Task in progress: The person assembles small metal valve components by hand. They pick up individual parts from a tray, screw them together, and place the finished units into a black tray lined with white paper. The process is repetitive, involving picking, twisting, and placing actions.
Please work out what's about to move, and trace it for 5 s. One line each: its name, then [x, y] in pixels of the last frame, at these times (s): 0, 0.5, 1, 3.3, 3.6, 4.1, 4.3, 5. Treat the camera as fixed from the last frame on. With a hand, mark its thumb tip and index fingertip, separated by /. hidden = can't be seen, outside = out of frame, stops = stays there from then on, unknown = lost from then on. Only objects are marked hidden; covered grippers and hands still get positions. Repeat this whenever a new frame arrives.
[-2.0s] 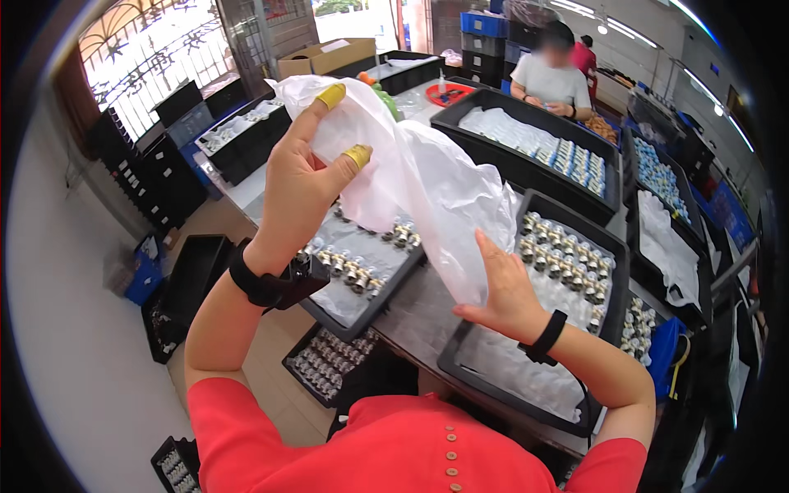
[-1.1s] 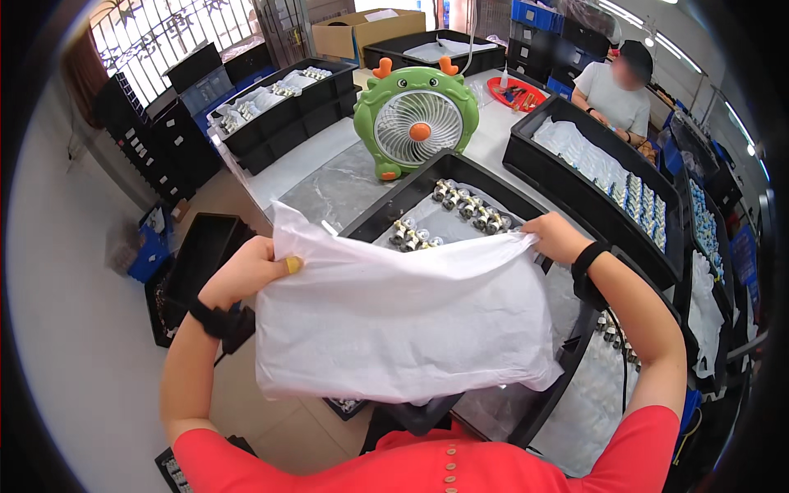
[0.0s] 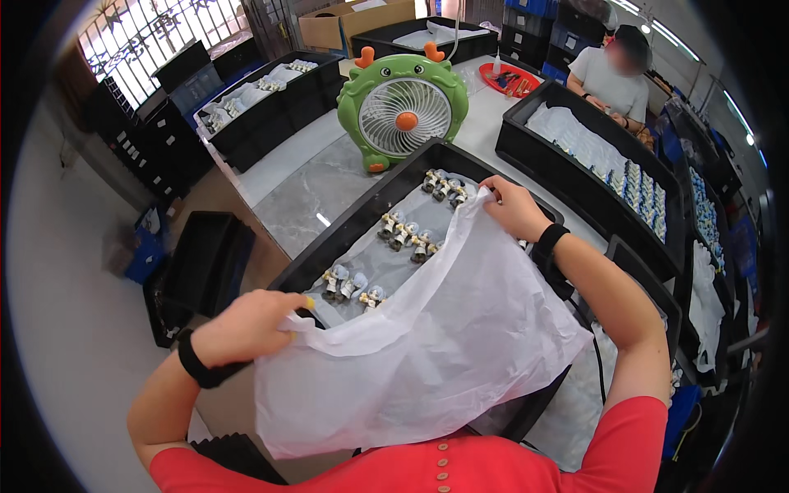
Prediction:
white plastic liner sheet: [422, 345] [431, 368] [403, 309] [420, 284] [427, 282] [449, 280] [459, 276] [459, 276]
left hand: [285, 349]/[304, 310] [458, 246]/[437, 220] [411, 194]/[409, 188] [462, 221]/[447, 191] [456, 222]/[436, 188] [453, 223]/[444, 187] [456, 224]/[446, 188] [448, 223]/[439, 187]
right hand: [487, 205]/[484, 188] [472, 209]/[467, 188] [526, 238]/[527, 232] [514, 251]/[520, 230] [500, 261]/[512, 225] [619, 306]/[625, 285] [618, 327]/[626, 308] [611, 344]/[634, 303]

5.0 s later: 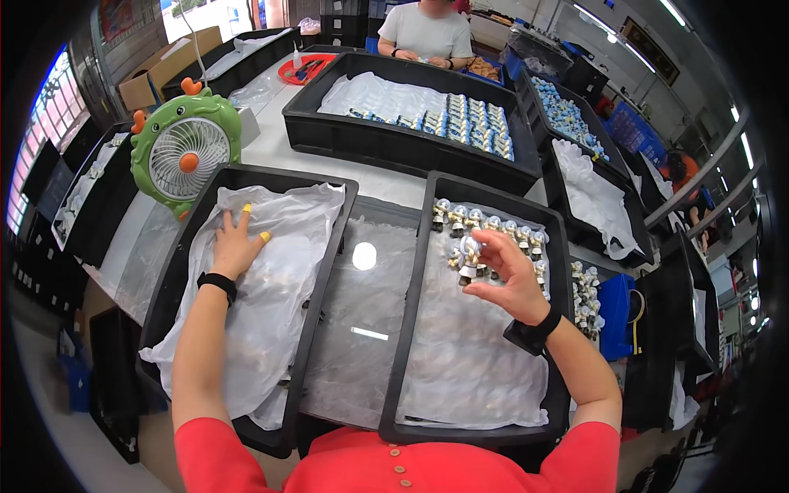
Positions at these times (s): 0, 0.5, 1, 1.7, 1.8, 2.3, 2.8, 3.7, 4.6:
small white-and-gold figurine: [469, 260] [469, 264] [469, 259] [497, 229] [500, 228] [513, 219] [521, 238] [504, 245] [492, 250]
right hand: [468, 287]/[474, 234] [468, 292]/[473, 237] [468, 287]/[471, 235] [487, 256]/[503, 204] [490, 255]/[504, 204] [503, 248]/[518, 196] [550, 217]/[513, 207] [535, 228]/[499, 214] [506, 242]/[489, 228]

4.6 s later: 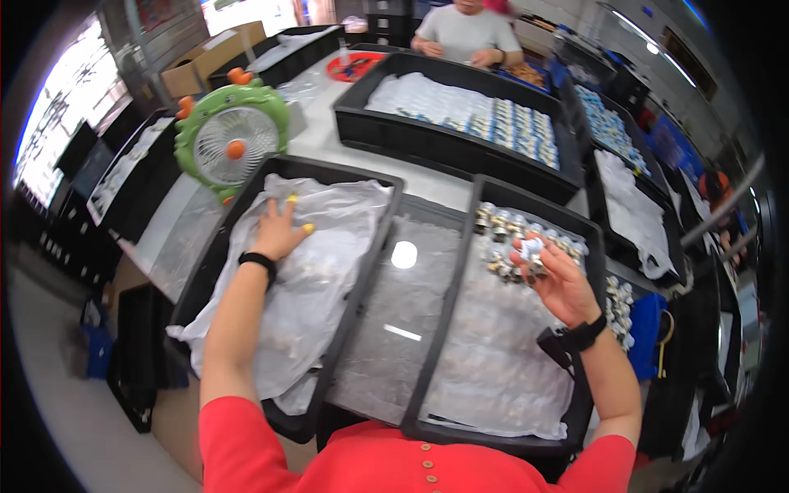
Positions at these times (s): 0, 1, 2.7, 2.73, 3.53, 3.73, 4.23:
white plastic liner sheet: [296, 283] [296, 283] [298, 307] [301, 313] [289, 318] [283, 318] [297, 338]
small white-and-gold figurine: [531, 258] [364, 245] hidden hidden [365, 248] [361, 238] [358, 255]
left hand: [308, 231]/[290, 199] [313, 229]/[293, 203] [316, 346]/[319, 323] [317, 347]/[321, 325] [257, 295]/[268, 290] [265, 333]/[269, 316] [283, 392]/[304, 349]
right hand: [544, 250]/[529, 235] [365, 251]/[373, 231] [362, 237]/[362, 234] [361, 238]/[361, 235] [375, 249]/[367, 240] [364, 260]/[363, 238] [367, 266]/[356, 250]

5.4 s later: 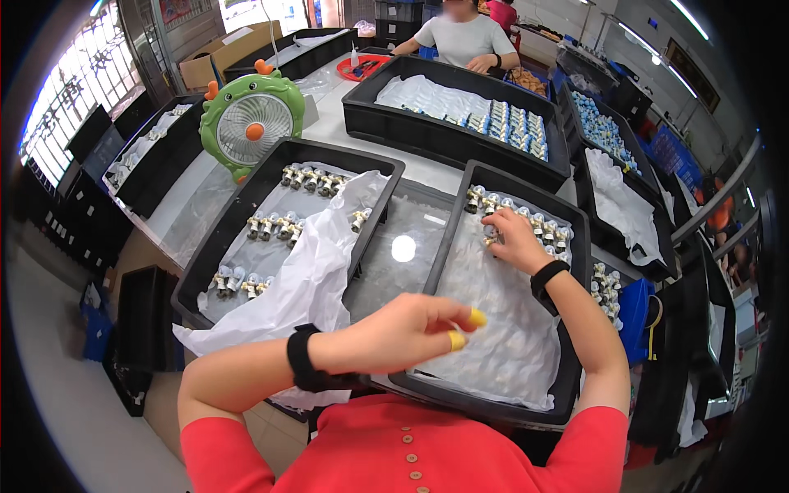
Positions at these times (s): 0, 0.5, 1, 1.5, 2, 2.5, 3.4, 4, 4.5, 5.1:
small white-and-gold figurine: [492, 234] [467, 278] [464, 280] [463, 279] [463, 277] [463, 275] [463, 274] [465, 273] [462, 277] [459, 279]
left hand: [457, 346]/[473, 311] [467, 289]/[465, 256] [453, 277]/[463, 262] [448, 279]/[460, 260] [448, 274]/[457, 254] [445, 270]/[456, 251] [447, 267]/[458, 248] [445, 265]/[454, 255] [443, 268]/[452, 260] [445, 260]/[469, 267]
right hand: [492, 247]/[485, 224] [471, 296]/[473, 249] [464, 314]/[464, 251] [460, 314]/[468, 246] [463, 308]/[469, 246] [464, 307]/[472, 244] [465, 306]/[468, 246] [461, 304]/[468, 246] [463, 306]/[471, 243] [456, 309]/[478, 234]

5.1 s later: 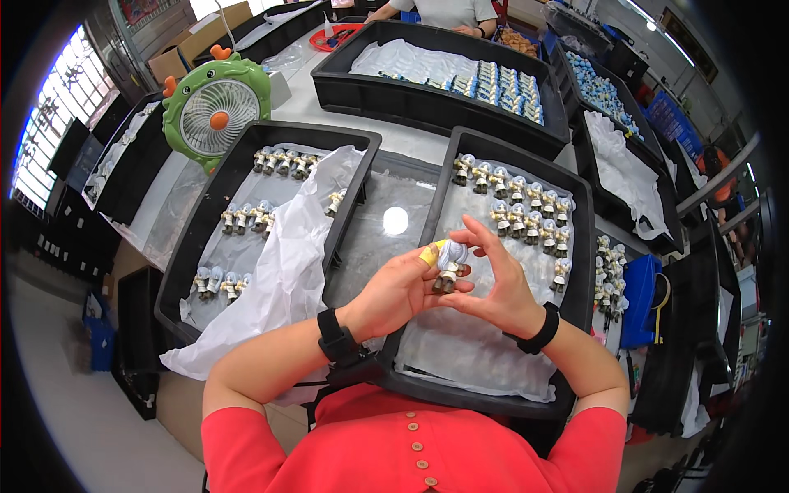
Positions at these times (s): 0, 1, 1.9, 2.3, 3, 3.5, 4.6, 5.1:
white plastic liner sheet: [282, 274] [282, 274] [282, 274] [282, 274] [282, 274] [282, 274] [289, 300] [266, 306]
small white-and-gold figurine: [449, 266] [441, 265] [459, 266] [456, 271] [454, 272] [449, 259] [366, 230] [303, 196]
left hand: [431, 245]/[460, 250] [454, 284]/[446, 226] [453, 300]/[449, 223] [456, 307]/[453, 230] [458, 306]/[460, 241] [455, 277]/[452, 240] [242, 230]/[248, 215] [266, 262]/[259, 203]
right hand: [447, 300]/[468, 215] [462, 288]/[479, 213] [475, 272]/[465, 220] [472, 269]/[462, 217] [464, 269]/[454, 219] [450, 298]/[452, 222] [371, 264]/[356, 211] [302, 220]/[297, 188]

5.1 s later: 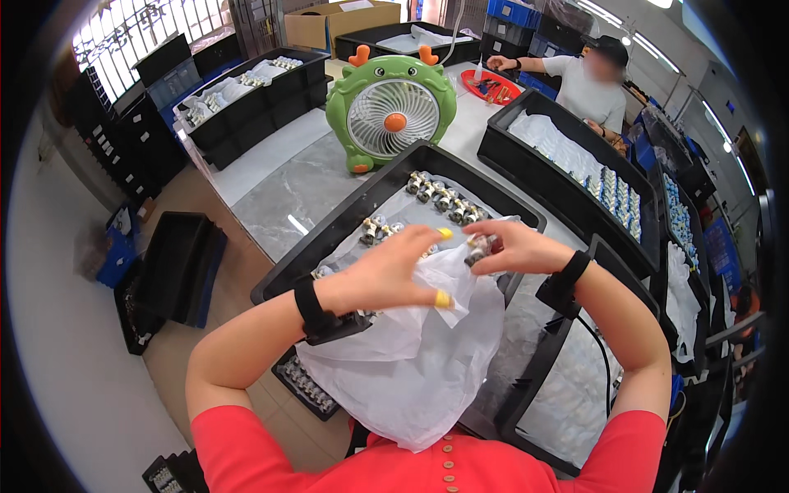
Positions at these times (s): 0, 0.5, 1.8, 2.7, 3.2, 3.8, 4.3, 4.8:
white plastic liner sheet: [413, 339] [415, 312] [401, 316] [404, 313] [405, 316] [399, 310] stops
small white-and-gold figurine: [480, 248] [488, 227] [424, 207] [423, 203] [402, 233] [410, 198] [406, 194] [407, 201]
left hand: [444, 302]/[446, 238] [394, 201]/[393, 196] [395, 174]/[392, 154] [409, 177]/[392, 159] [381, 213]/[392, 172] [384, 240]/[394, 219] [386, 250]/[397, 227] [382, 256]/[398, 225]
right hand: [479, 272]/[468, 235] [500, 242]/[472, 217] [418, 204]/[421, 192] [412, 220]/[429, 187] [397, 250]/[391, 219] [407, 212]/[414, 180] [401, 205]/[413, 183] [407, 209]/[406, 190]

